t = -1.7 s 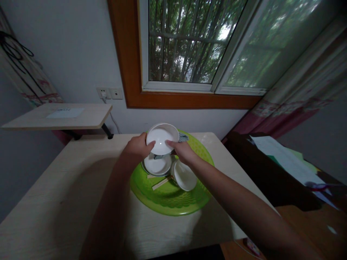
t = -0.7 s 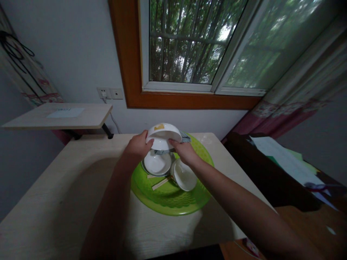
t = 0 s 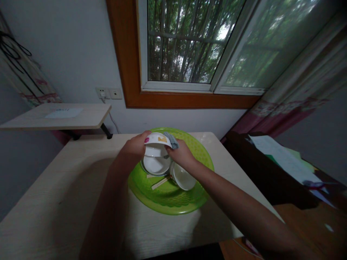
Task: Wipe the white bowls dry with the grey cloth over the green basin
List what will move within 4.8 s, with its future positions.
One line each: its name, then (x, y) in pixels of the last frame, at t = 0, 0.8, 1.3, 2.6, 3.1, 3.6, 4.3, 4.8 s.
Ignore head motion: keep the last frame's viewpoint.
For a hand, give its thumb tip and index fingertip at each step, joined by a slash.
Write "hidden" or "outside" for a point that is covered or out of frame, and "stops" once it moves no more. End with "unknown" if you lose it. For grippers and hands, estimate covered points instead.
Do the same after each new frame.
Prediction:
white bowl with floral pattern: (158, 144) (161, 142) (161, 142) (161, 142) (163, 141) (163, 137) (165, 138) (161, 139)
grey cloth: (172, 140) (173, 139) (174, 139) (174, 139) (177, 138) (182, 138) (185, 139) (181, 141)
left hand: (145, 143)/(152, 134) (156, 152)/(168, 145) (155, 153)/(165, 140) (155, 151)/(163, 146) (154, 149)/(159, 134) (150, 145)/(153, 128) (152, 140)/(152, 129) (149, 141)/(152, 134)
right hand: (167, 146)/(162, 143) (172, 146)/(166, 139) (173, 145)/(167, 136) (172, 145)/(167, 135) (174, 143)/(168, 135) (168, 140)/(166, 136) (169, 142)/(168, 139) (164, 146)/(164, 143)

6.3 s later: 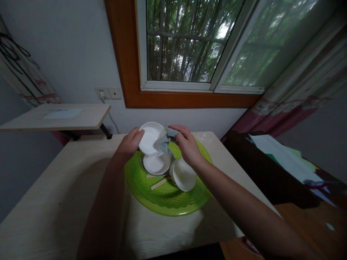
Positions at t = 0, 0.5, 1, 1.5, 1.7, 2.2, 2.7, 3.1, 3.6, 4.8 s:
grey cloth: (166, 139) (152, 141) (151, 150) (148, 149) (149, 148) (152, 151) (146, 150) (154, 146) (147, 151) (151, 154)
left hand: (143, 130)/(146, 136) (148, 133)/(152, 134) (147, 133)/(149, 131) (145, 130)/(148, 133) (149, 133)/(154, 135) (148, 133)/(150, 132) (145, 131)/(148, 128) (146, 133)/(147, 131) (145, 132)/(146, 131) (149, 134)/(150, 131)
right hand: (176, 134)/(168, 128) (157, 148)/(148, 142) (158, 155)/(152, 154) (154, 155)/(146, 153) (151, 150)/(143, 148) (159, 153)/(155, 153) (145, 166)/(142, 156) (159, 154)/(156, 151) (150, 166)/(149, 159) (155, 166)/(149, 157)

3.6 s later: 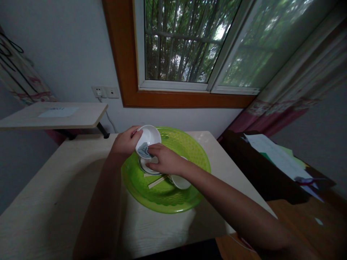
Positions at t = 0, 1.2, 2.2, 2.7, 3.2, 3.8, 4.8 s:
white bowl with floral pattern: (148, 142) (152, 143) (151, 140) (149, 141) (152, 139) (160, 139) (160, 139)
grey cloth: (145, 149) (148, 152) (147, 154) (156, 142) (168, 143) (169, 155) hidden
left hand: (142, 130)/(144, 129) (147, 133)/(148, 130) (145, 131)/(145, 128) (143, 131)/(143, 127) (144, 129)/(145, 125) (153, 144)/(148, 121) (152, 138)/(150, 124)
right hand: (147, 165)/(146, 158) (152, 165)/(146, 156) (145, 164)/(138, 151) (165, 151)/(158, 148) (160, 146)/(159, 141) (161, 144)/(160, 140) (165, 138)/(165, 135)

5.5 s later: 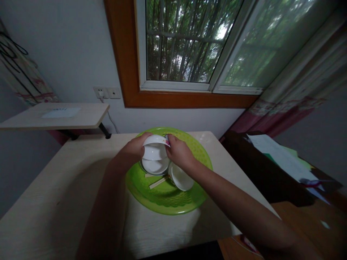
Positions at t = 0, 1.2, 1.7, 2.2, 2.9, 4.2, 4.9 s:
white bowl with floral pattern: (156, 147) (157, 149) (159, 148) (158, 145) (163, 138) (158, 144) (158, 148)
left hand: (145, 146)/(154, 136) (146, 146)/(155, 136) (151, 142)/(150, 134) (145, 143)/(147, 139) (153, 140)/(150, 129) (147, 150)/(146, 135) (149, 150)/(150, 141)

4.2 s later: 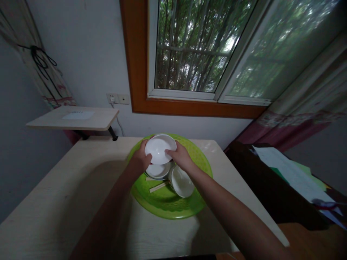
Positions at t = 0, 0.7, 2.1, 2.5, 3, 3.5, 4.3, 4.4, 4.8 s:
white bowl with floral pattern: (160, 149) (160, 153) (157, 154) (157, 157) (158, 156) (158, 154) stops
grey cloth: hidden hidden (155, 147) (159, 158) (153, 158) (157, 158) (156, 152) (158, 154) (151, 159)
left hand: (150, 155)/(150, 140) (152, 154)/(153, 146) (150, 145)/(153, 147) (151, 147)/(152, 152) (151, 145)/(153, 150) (149, 144)/(151, 149) (149, 142)/(151, 145) stops
right hand: (166, 151)/(167, 145) (170, 152)/(170, 148) (158, 159)/(151, 151) (157, 164)/(159, 164) (151, 176)/(148, 159) (153, 171)/(160, 164) (154, 167)/(158, 157) (154, 168)/(160, 162) (153, 171)/(148, 161)

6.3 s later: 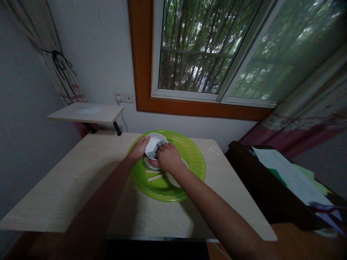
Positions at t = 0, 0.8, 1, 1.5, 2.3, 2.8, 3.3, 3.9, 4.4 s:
grey cloth: (157, 149) (153, 147) (154, 149) (149, 151) (152, 149) (149, 151) (149, 153) stops
right hand: (151, 160)/(158, 154) (151, 160)/(155, 147) (151, 160)/(158, 154) (150, 160)/(149, 155) (156, 155)/(155, 150) (149, 162)/(153, 159) (153, 156)/(147, 149) (152, 157)/(151, 157) (151, 166)/(151, 158)

